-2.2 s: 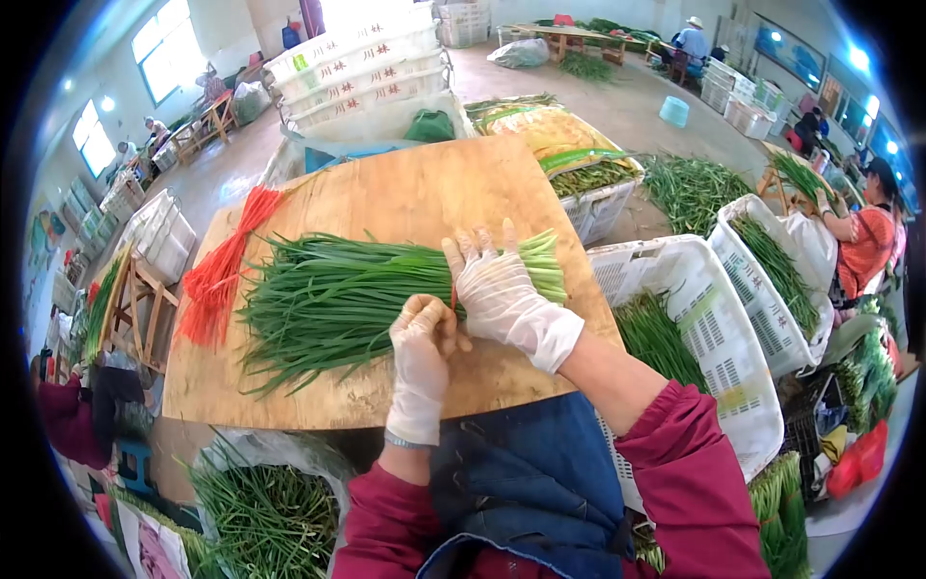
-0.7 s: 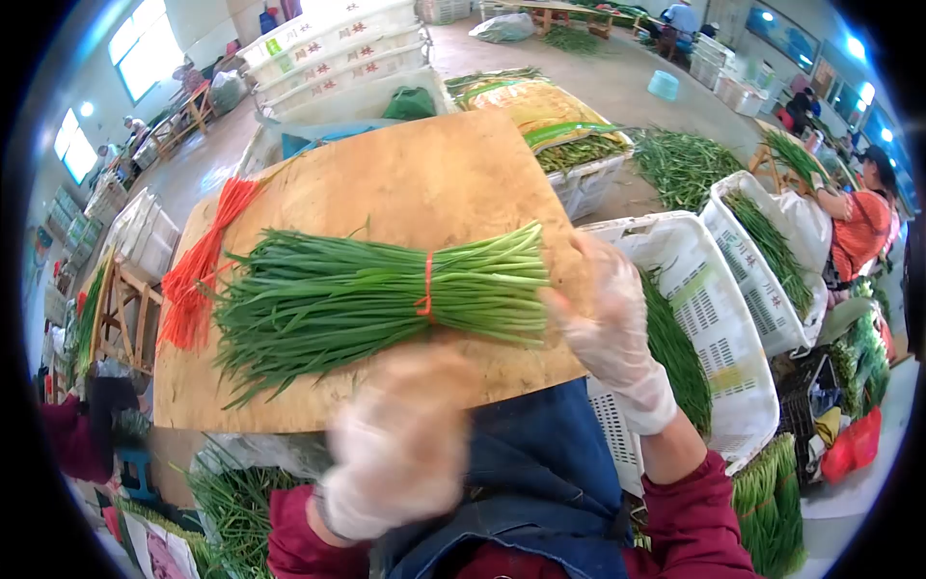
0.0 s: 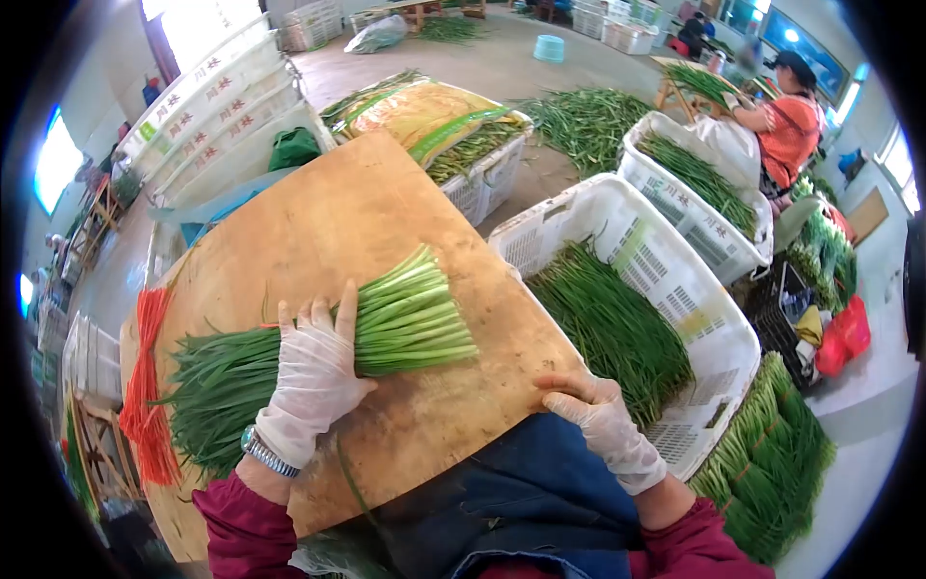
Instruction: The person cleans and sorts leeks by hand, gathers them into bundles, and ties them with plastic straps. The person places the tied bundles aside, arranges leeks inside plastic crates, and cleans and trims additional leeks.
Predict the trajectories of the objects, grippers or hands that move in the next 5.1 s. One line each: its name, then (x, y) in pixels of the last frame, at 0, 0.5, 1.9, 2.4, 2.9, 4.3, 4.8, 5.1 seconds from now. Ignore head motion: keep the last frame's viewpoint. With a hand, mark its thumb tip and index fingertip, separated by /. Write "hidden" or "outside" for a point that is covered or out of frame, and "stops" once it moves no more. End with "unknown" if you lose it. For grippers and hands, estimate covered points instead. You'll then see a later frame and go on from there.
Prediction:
leek bundle tied with red strap: (318, 355) (447, 385) (851, 494) outside outside hidden hidden hidden
red plastic strap: hidden hidden hidden hidden hidden (143, 429) (133, 387) (258, 320)
left hand: (371, 378)/(345, 284) (553, 512)/(411, 187) (627, 427)/(630, 407) (598, 438)/(600, 418) (590, 437)/(593, 421) (152, 450)/(151, 447) (139, 398)/(135, 391) (299, 308)/(291, 301)
right hand: (545, 401)/(536, 385) (520, 445)/(481, 311) unknown

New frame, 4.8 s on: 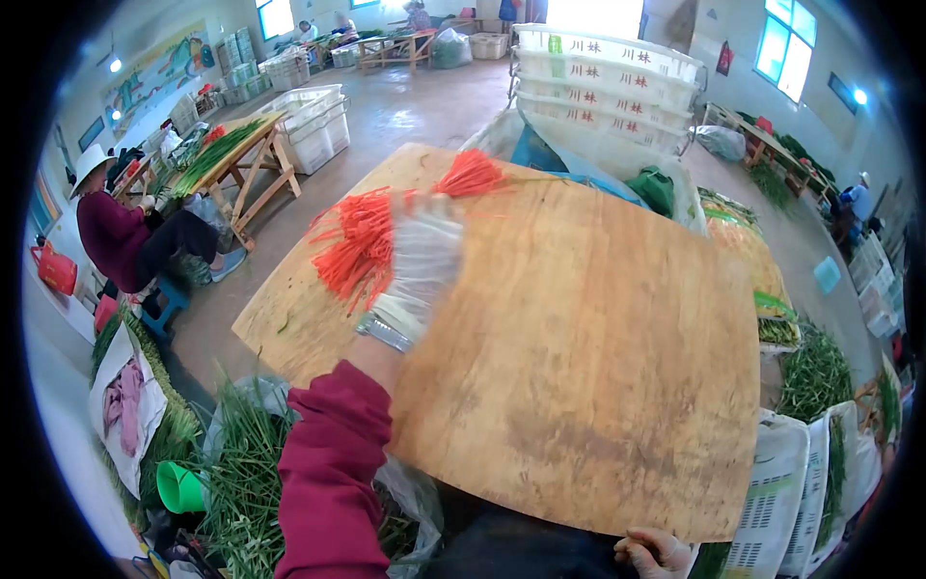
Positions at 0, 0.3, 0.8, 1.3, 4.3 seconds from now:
red plastic strap: (456, 217) (666, 335) (703, 411) (729, 421) (740, 425)
left hand: (450, 230)/(452, 221) (710, 366)/(712, 357) (746, 425)/(745, 416) (709, 407)/(714, 402) (711, 560)/(720, 553)
right hand: (635, 547)/(632, 533) (654, 563)/(654, 547) (692, 574)/(697, 563) (752, 576)/(750, 572) (712, 464)/(729, 457)

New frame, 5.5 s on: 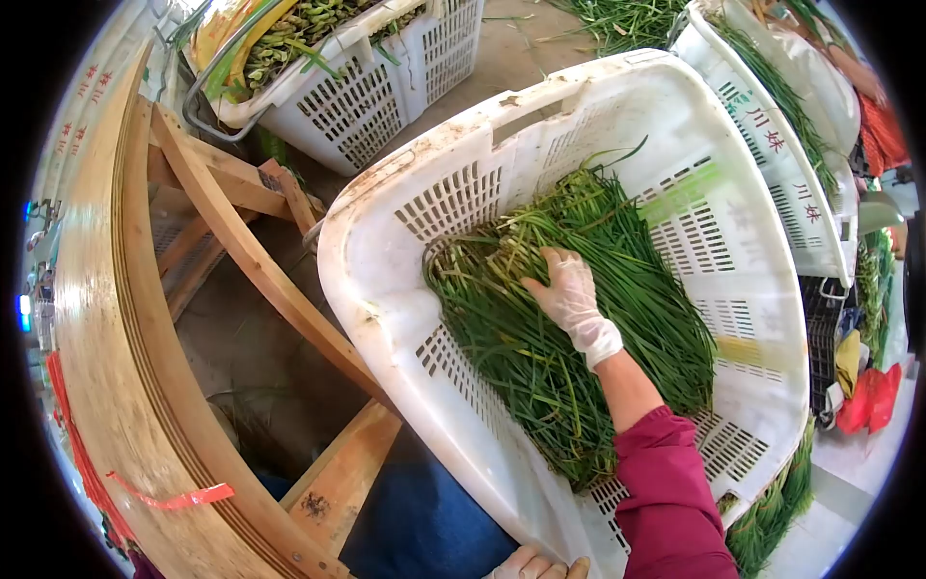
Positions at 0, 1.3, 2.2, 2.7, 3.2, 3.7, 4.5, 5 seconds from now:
bunch of loose leeks: (608, 297) (600, 286) (590, 303) (681, 479) (696, 517) outside hidden hidden
left hand: outside/(584, 558) outside/(579, 557) outside/(579, 571) (634, 530)/(624, 474) (662, 530)/(667, 494) (663, 566)/(673, 560) unknown
right hand: (532, 274)/(551, 243) (528, 259)/(562, 198) (555, 286)/(572, 238) (662, 505)/(707, 435) (667, 529)/(704, 463) outside unknown

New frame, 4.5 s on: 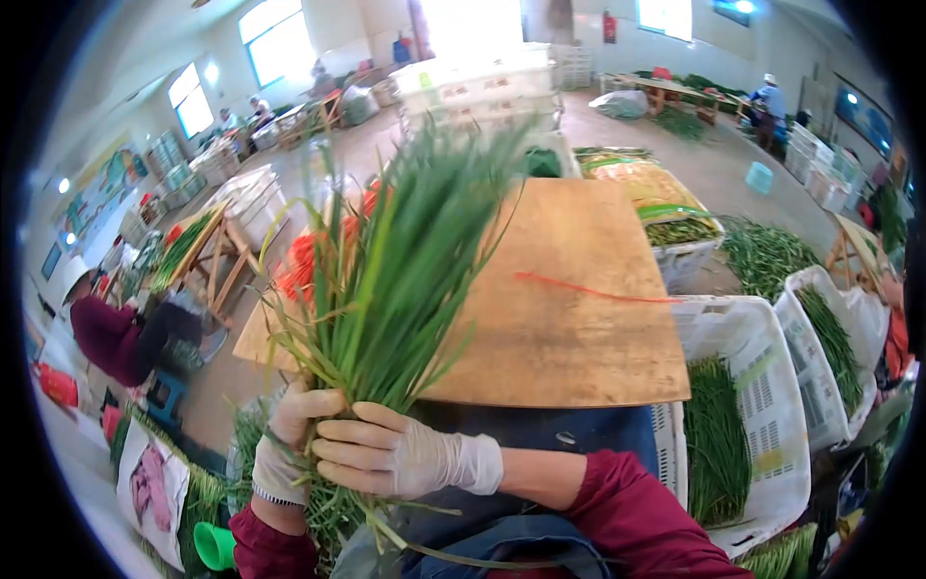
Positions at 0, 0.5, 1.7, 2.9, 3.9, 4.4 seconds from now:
bunch of loose leeks: (394, 311) (403, 350) (358, 379) (212, 407) (243, 377) (292, 385)
left hand: (345, 399)/(362, 361) (359, 423)/(338, 378) (321, 434)/(332, 424) (227, 432)/(213, 409) (211, 525)/(211, 518) (322, 481)/(301, 467)
right hand: (366, 476)/(331, 465) (435, 436)/(432, 409) (353, 429)/(359, 421) (212, 425)/(208, 402) (206, 308)/(213, 311) (259, 335)/(262, 318)

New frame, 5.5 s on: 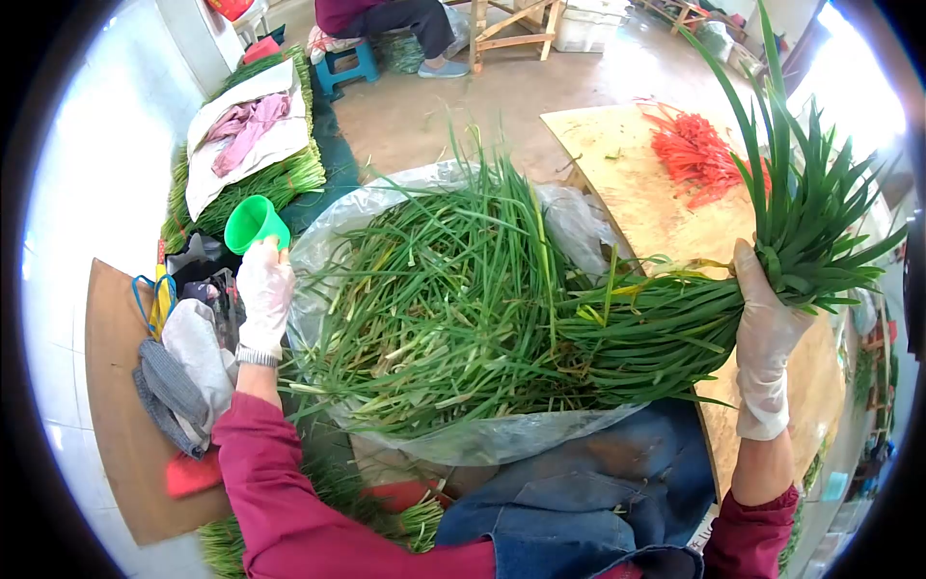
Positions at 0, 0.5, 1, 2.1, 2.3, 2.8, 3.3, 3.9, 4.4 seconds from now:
bunch of loose leeks: (702, 318) (709, 330) (722, 324) (712, 276) (729, 287) (716, 280) (722, 279) (717, 264) (727, 265)
left hand: (281, 251)/(275, 246) (300, 363)/(299, 366) (467, 327)/(469, 295) (530, 337)/(524, 281) (556, 314)/(557, 279) (534, 309)/(540, 289) (628, 365)/(612, 341) (560, 322)/(551, 301) (523, 358)/(522, 315)
right hand: (742, 246)/(763, 238) (748, 261)/(767, 251) (743, 261)/(756, 249) (736, 193)/(742, 181) (789, 188)/(807, 172) (788, 183)/(798, 176) (792, 197)/(803, 189) (821, 167)/(826, 163) (831, 128)/(825, 133)

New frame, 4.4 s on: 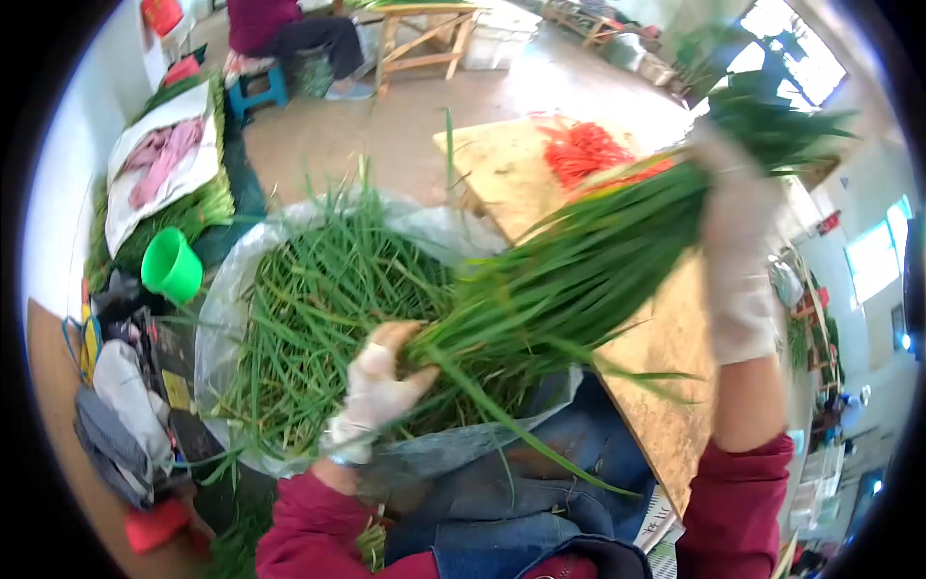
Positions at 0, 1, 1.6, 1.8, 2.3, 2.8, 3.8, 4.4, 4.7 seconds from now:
bunch of loose leeks: (608, 261) (620, 241) (587, 305) (617, 306) (625, 316) (653, 337) (661, 344) (677, 339) (648, 344)
left hand: (425, 373)/(418, 331) (280, 278)/(294, 260) (443, 287)/(489, 306) (490, 359)/(503, 326) (506, 386)/(490, 331) (361, 366)/(369, 356) (473, 401)/(479, 401) (598, 352)/(607, 342) (455, 347)/(454, 348)
right hand: (713, 116)/(708, 122) (804, 34)/(796, 65) (724, 190)/(715, 196) (735, 226)/(725, 233) (731, 247)/(730, 255) (754, 299)/(749, 302) (760, 318)/(757, 322) stops

